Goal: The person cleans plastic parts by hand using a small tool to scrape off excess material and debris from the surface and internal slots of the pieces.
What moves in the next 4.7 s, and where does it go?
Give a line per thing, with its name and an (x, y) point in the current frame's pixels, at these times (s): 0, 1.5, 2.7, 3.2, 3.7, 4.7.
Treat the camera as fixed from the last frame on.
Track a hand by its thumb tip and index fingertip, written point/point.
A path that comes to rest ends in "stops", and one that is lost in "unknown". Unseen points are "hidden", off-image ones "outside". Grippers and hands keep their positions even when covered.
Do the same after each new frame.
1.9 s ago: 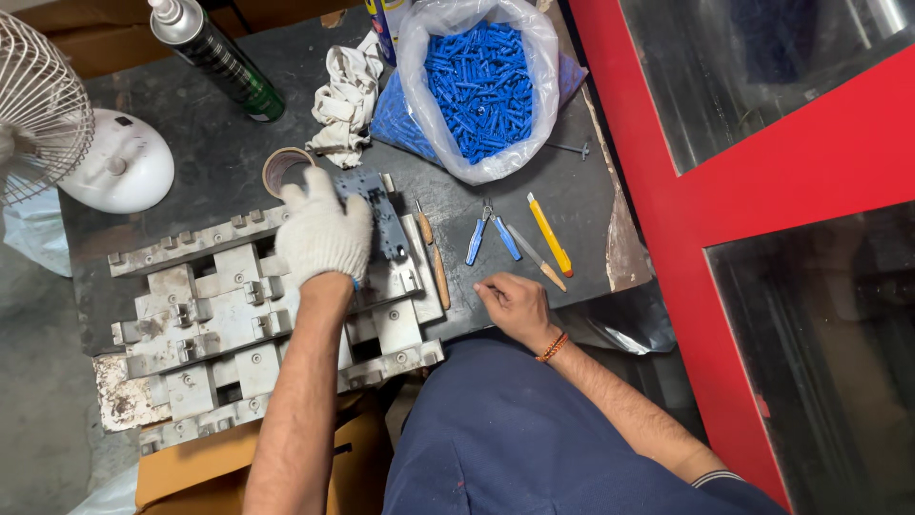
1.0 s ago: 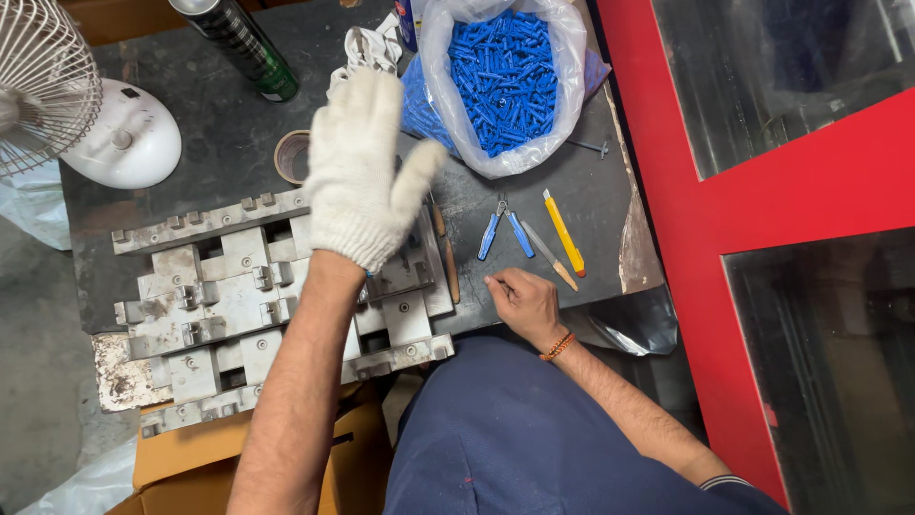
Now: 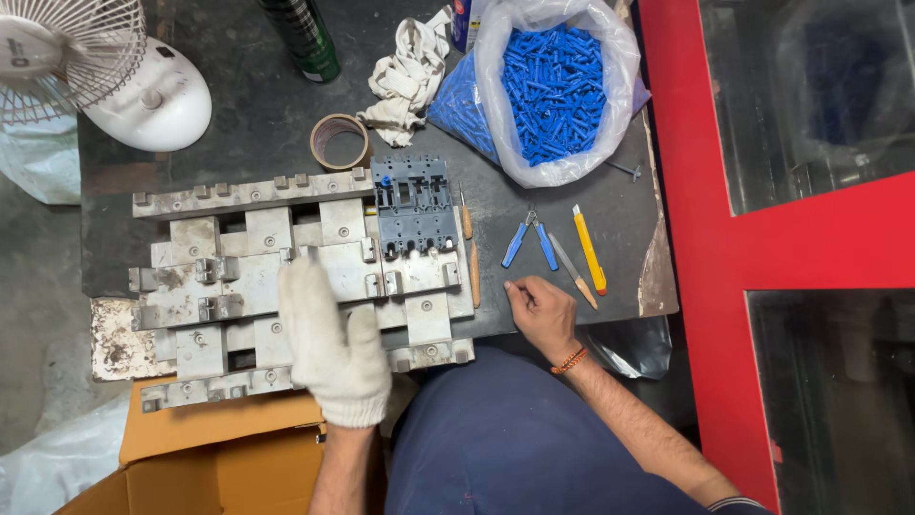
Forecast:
grey plastic housing with blue pin: (415, 205) (438, 314) (394, 340) (387, 328) (400, 328) (389, 333)
yellow utility knife: (589, 250) (589, 250) (481, 364) (493, 350) (497, 347) (566, 240)
left hand: (370, 309)/(309, 255) (381, 316)/(446, 263) (405, 416)/(383, 287) (384, 364)/(394, 314) (419, 376)/(417, 305) (300, 335)/(378, 264)
right hand: (510, 285)/(517, 289) (507, 338)/(499, 323) (503, 384)/(483, 352) (518, 378)/(484, 334) (519, 385)/(489, 334) (564, 263)/(569, 241)

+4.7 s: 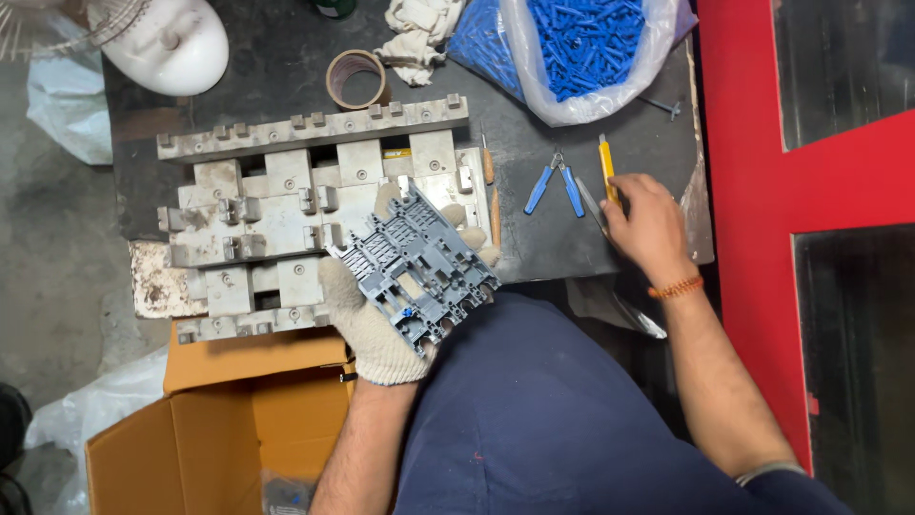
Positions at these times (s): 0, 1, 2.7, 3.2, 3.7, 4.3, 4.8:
grey plastic housing with blue pin: (415, 272) (529, 236) hidden (448, 143) stops
yellow utility knife: (608, 172) (662, 179) stops
red sliding machine door with window: (849, 343) (849, 343) (849, 343) (849, 343) outside outside outside
left hand: (320, 268)/(400, 196) (526, 233)/(489, 151) (559, 94)/outside (781, 495)/(743, 470) outside outside outside
right hand: (603, 199)/(611, 174) (534, 212)/(533, 217) unknown

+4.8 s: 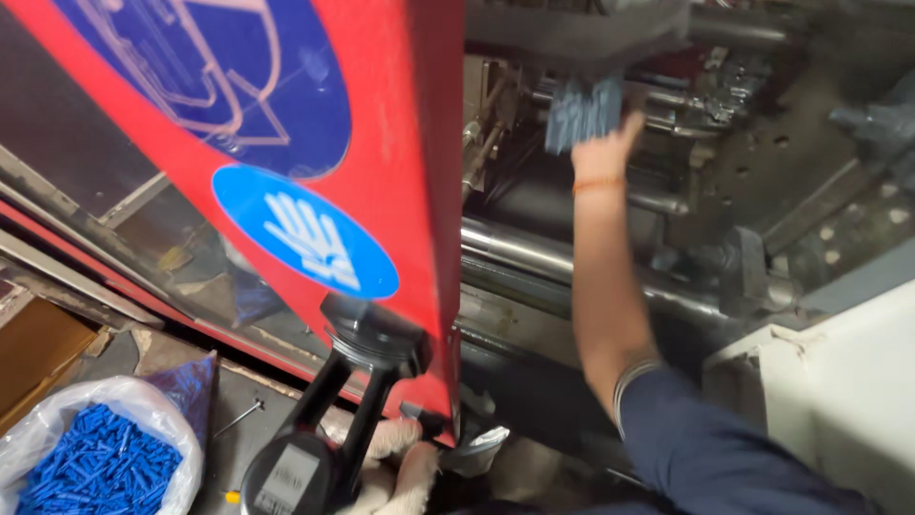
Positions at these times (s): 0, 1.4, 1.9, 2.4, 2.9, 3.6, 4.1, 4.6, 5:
grey molded plastic housing: (583, 114) outside outside outside outside outside outside outside outside
red sliding machine door with window: (257, 186) (482, 287) (608, 313) (565, 298) (590, 326) stops
left hand: (406, 468)/(382, 445) outside outside outside outside outside outside outside outside
right hand: (624, 63)/(604, 74) (491, 492)/(483, 513) outside outside outside outside outside outside outside

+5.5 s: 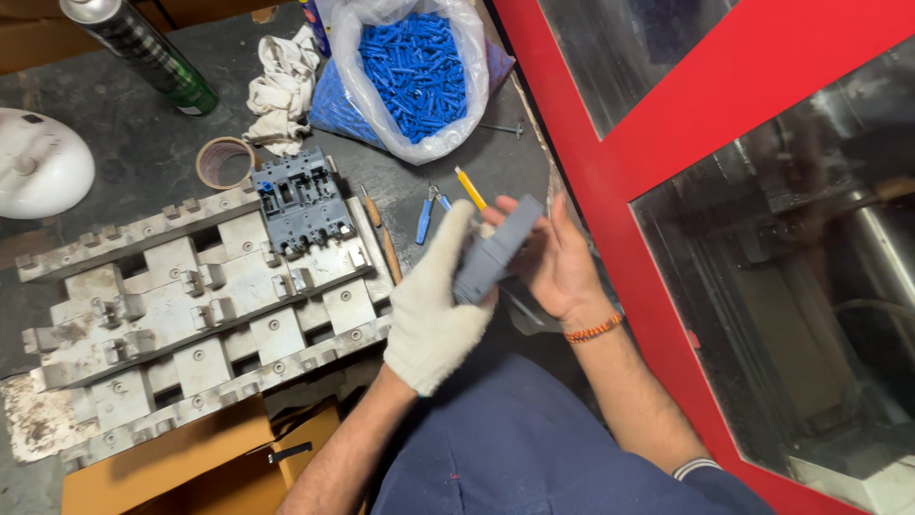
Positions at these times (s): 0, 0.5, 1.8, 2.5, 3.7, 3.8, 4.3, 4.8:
grey molded plastic housing: (497, 249) (485, 259) (497, 279) (505, 296) (383, 321) (391, 325) (412, 300) (460, 214)
blue-handled cutters: (433, 210) (433, 210) (433, 210) (433, 210) (433, 210) (433, 210) (440, 235) (509, 279)
left hand: (490, 291)/(471, 210) (485, 282)/(395, 213) (470, 305)/(398, 231) (469, 309)/(489, 244) (346, 324)/(356, 304) (348, 327)/(359, 305) (362, 294)/(379, 279) (489, 220)/(455, 220)
right hand: (562, 198)/(500, 205) (537, 202)/(472, 194) (536, 204)/(461, 214) (515, 221)/(466, 247) (483, 207)/(492, 203) (458, 218)/(468, 207) (435, 250)/(441, 218) (493, 302)/(495, 285)

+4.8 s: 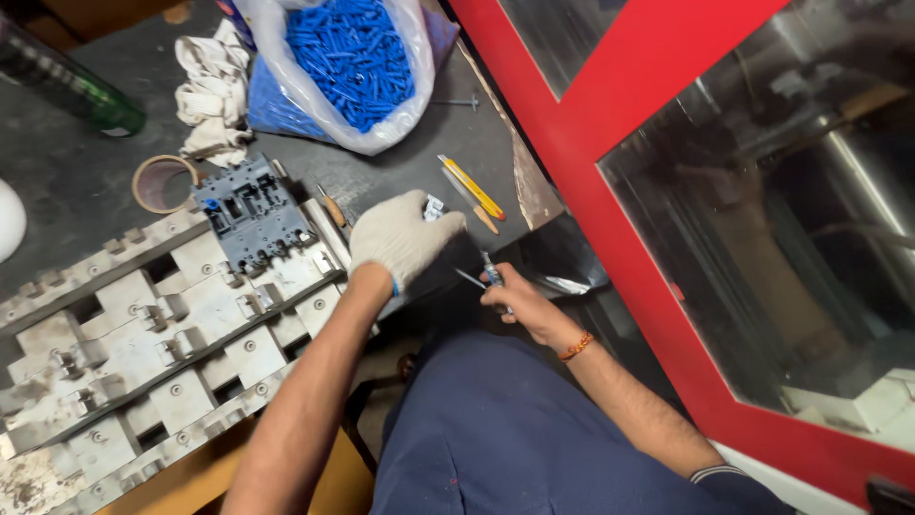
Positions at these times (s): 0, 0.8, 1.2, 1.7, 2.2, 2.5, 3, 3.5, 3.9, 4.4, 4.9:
grey molded plastic housing: (430, 215) (437, 202) (440, 212) (460, 213) (438, 217) (433, 214) (432, 214) (437, 214) (429, 220) (418, 236) (410, 319)
blue-handled cutters: (493, 275) (461, 273) (473, 275) (510, 279) (490, 275) (476, 271) (476, 268) (473, 252) (488, 274) (564, 264) (424, 218)
left hand: (461, 218)/(427, 221) (465, 200)/(429, 194) (454, 209)/(443, 181) (469, 217)/(454, 176) (450, 228)/(428, 224) (455, 218)/(423, 212) (455, 219)/(427, 202) (458, 219)/(433, 206) (459, 223)/(427, 211) (426, 241)/(401, 214) (388, 318)/(382, 295)
right hand: (483, 295)/(483, 276) (468, 294)/(469, 242) (474, 287)/(472, 236) (494, 303)/(508, 262) (474, 298)/(489, 243) (470, 288)/(469, 243) (472, 287)/(469, 244) (462, 286)/(464, 241) (476, 288)/(472, 258) (561, 243)/(555, 246) (418, 234)/(429, 196)

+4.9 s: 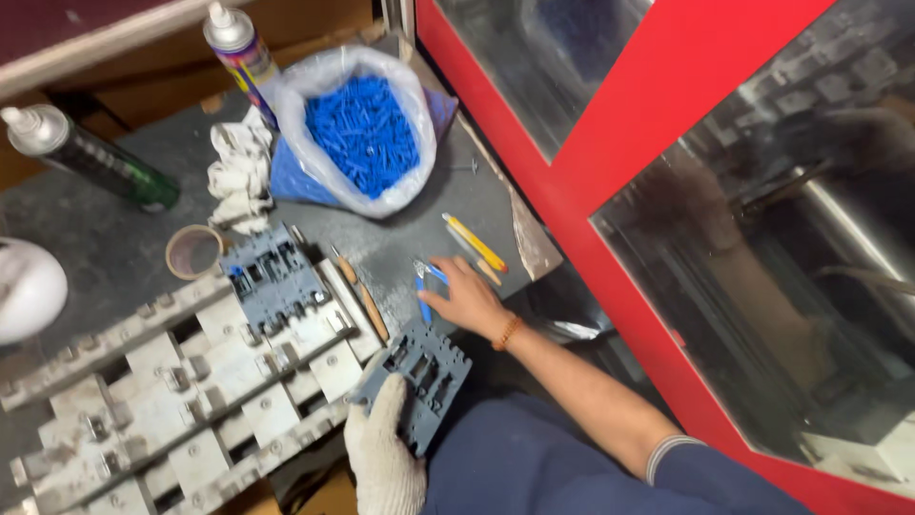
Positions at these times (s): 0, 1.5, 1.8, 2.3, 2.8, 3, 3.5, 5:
grey molded plastic housing: (415, 383) (456, 280) (462, 281) (454, 277) (437, 302) (435, 302) (457, 296) (460, 282)
wooden-handled flat file: (473, 255) (484, 336) (480, 329) (473, 327) (472, 356) (482, 367) (507, 348) (465, 338)
left hand: (394, 384)/(388, 360) (477, 289)/(453, 284) (481, 295)/(461, 284) (473, 290)/(457, 284) (469, 288)/(452, 288) (468, 288)/(448, 290) (456, 326)/(438, 261) (477, 294)/(452, 286)
right hand: (423, 298)/(433, 263) (486, 354)/(497, 373) (480, 342)/(491, 360) (474, 335)/(487, 359) (478, 367)/(489, 385) (491, 379)/(504, 400) (514, 359)/(522, 382) (470, 347)/(486, 368)

